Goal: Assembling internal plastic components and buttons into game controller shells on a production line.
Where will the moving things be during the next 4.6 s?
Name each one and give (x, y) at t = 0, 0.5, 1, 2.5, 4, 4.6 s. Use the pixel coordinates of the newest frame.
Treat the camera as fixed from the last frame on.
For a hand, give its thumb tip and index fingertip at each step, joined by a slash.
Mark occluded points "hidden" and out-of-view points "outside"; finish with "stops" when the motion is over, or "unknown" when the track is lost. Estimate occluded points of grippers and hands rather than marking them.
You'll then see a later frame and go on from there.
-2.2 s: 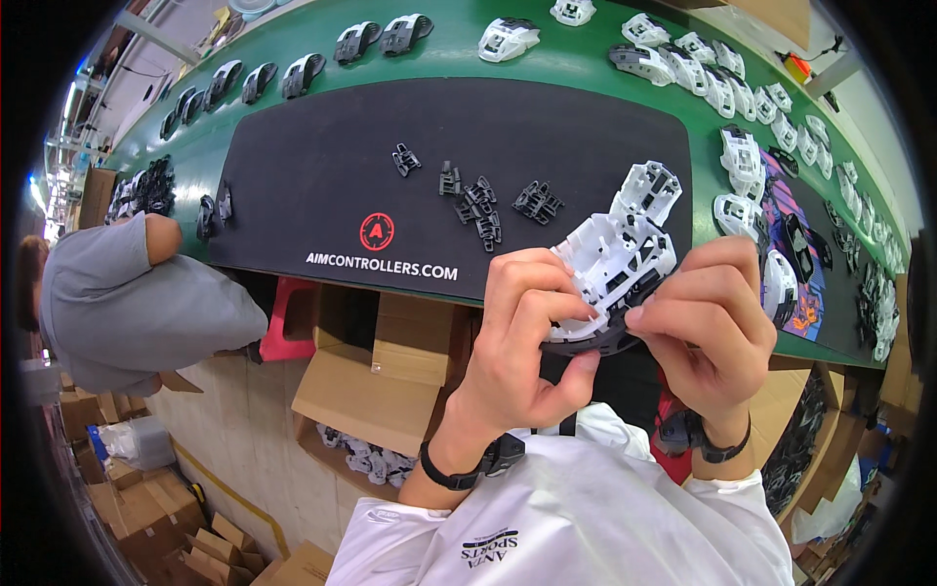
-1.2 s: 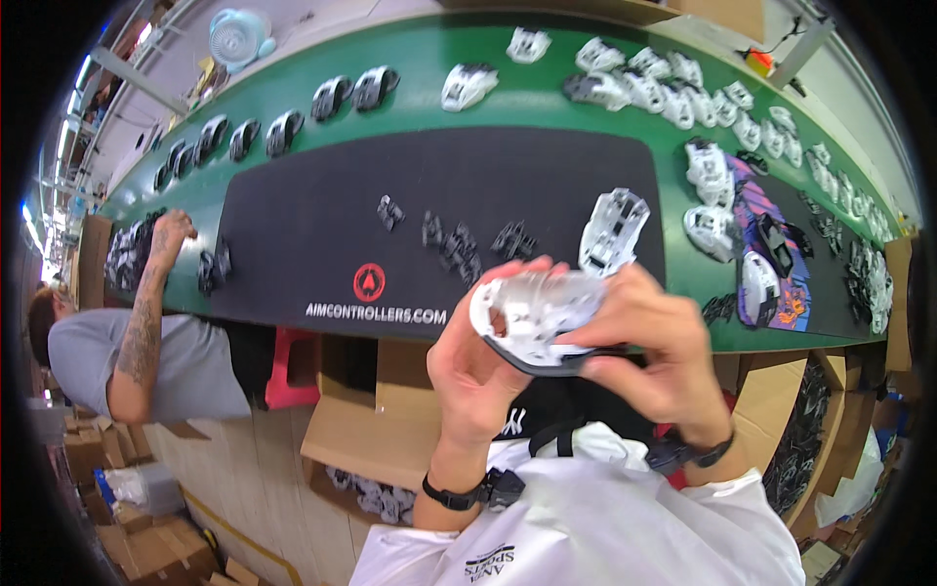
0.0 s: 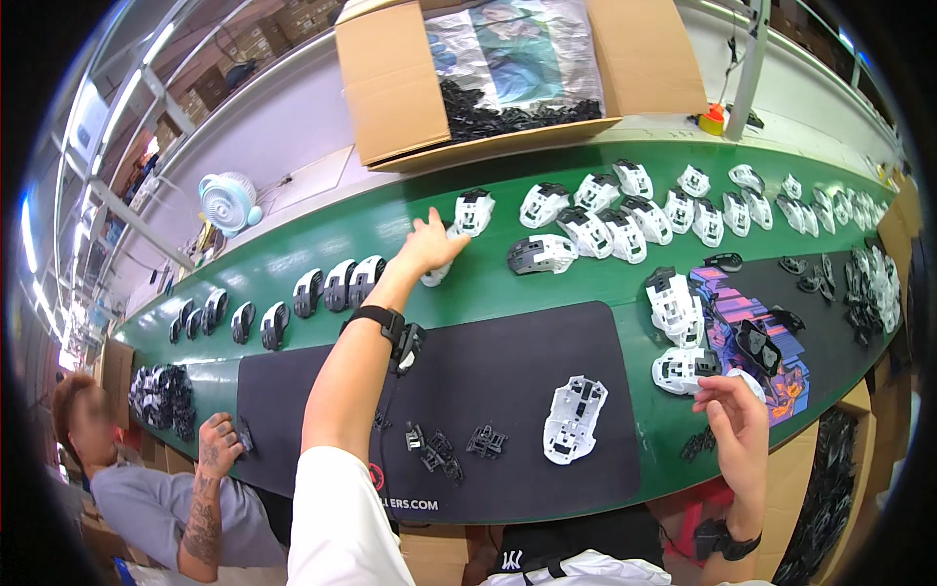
bunch of white plastic shells: (454, 239) (468, 218) (535, 281) (422, 259) outside outside
bunch of white plastic shells: (608, 233) (607, 221) (604, 228) (601, 217) (615, 493) outside
left hand: (465, 240)/(425, 207) (487, 215)/(454, 191) (547, 312)/(554, 265) (431, 244)/(429, 233) outside/(268, 555) outside
right hand: (710, 404)/(704, 386) (565, 253)/(584, 205) (571, 245)/(589, 205) (574, 228)/(592, 212) (659, 523)/(514, 434) outside

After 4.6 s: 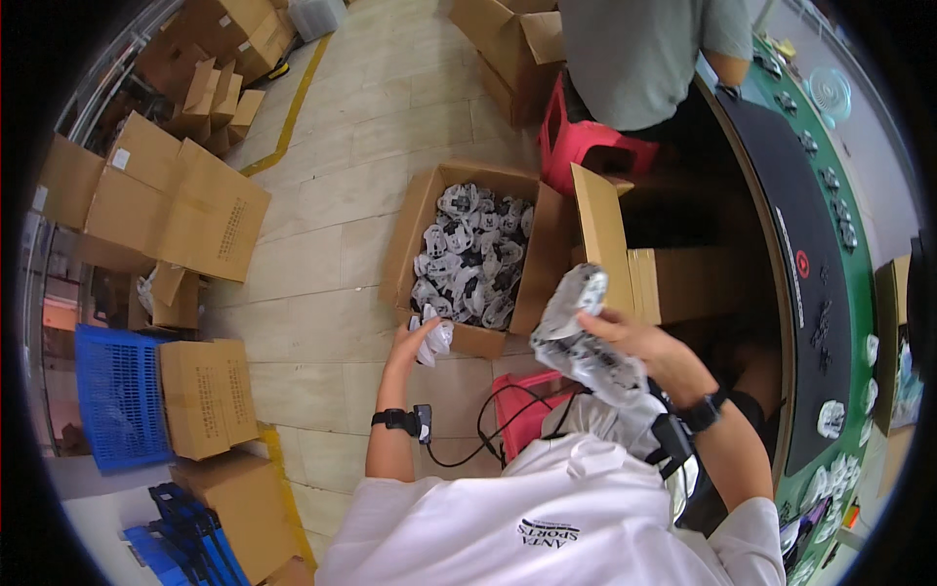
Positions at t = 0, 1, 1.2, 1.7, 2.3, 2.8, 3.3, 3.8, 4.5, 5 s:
bunch of white plastic shells: (432, 337) (453, 255) (442, 235) hidden hidden hidden hidden hidden hidden hidden
white shell with black top: (871, 349) (871, 349) (871, 349) (871, 349) (867, 332) (897, 346) (849, 365) (830, 390) (821, 401) (822, 381)
small black button piece: hidden hidden hidden hidden (848, 378) (862, 411) (858, 416) (835, 398) (826, 407) hidden
left hand: (434, 315)/(427, 311) (447, 260)/(456, 255) (455, 251)/(463, 238) (497, 212)/(500, 221) (866, 326)/(860, 303) (895, 359)/(901, 330) (847, 355)/(854, 335) (833, 405)/(844, 373) (814, 403)/(829, 395) (814, 359)/(807, 356)
right hand: (575, 312)/(562, 316) (460, 240)/(453, 235) (502, 224)/(491, 222) (835, 348)/(840, 339) (844, 390)/(847, 390) (856, 420)/(858, 423) (861, 418)/(867, 409) (835, 403)/(842, 403) (827, 409)/(840, 403) (791, 516)/(797, 512)

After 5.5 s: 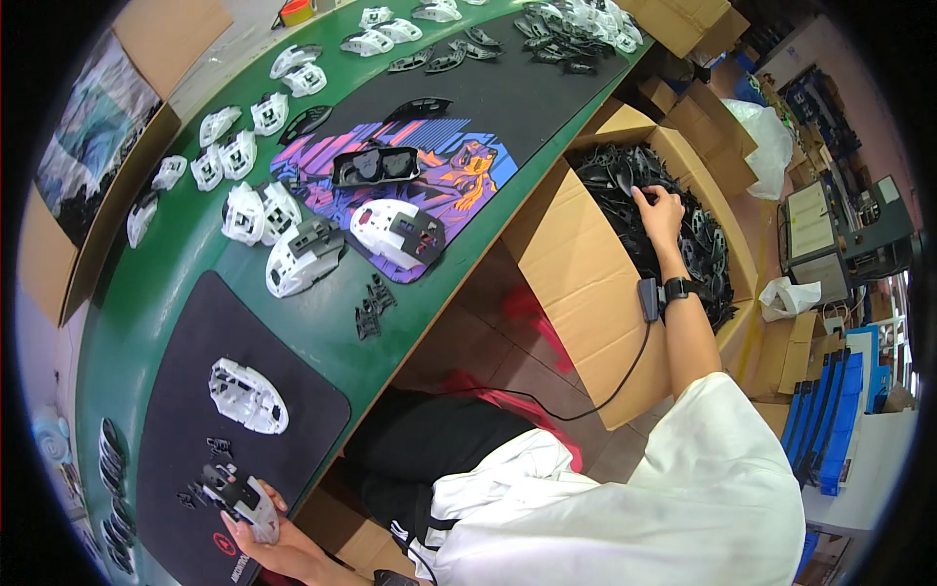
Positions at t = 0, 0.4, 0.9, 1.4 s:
white shell with black top: (244, 501) (250, 473) (262, 499) (240, 545)
black side trim piece: hidden (638, 179) (617, 167) (436, 356)
left hand: (231, 522)/(225, 483) (242, 502)/(237, 462) (275, 503)/(247, 459) (279, 514)/(258, 463)
right hand: (637, 192)/(650, 190) (632, 186)/(644, 193) (624, 172)/(633, 171) (442, 359)/(431, 329)

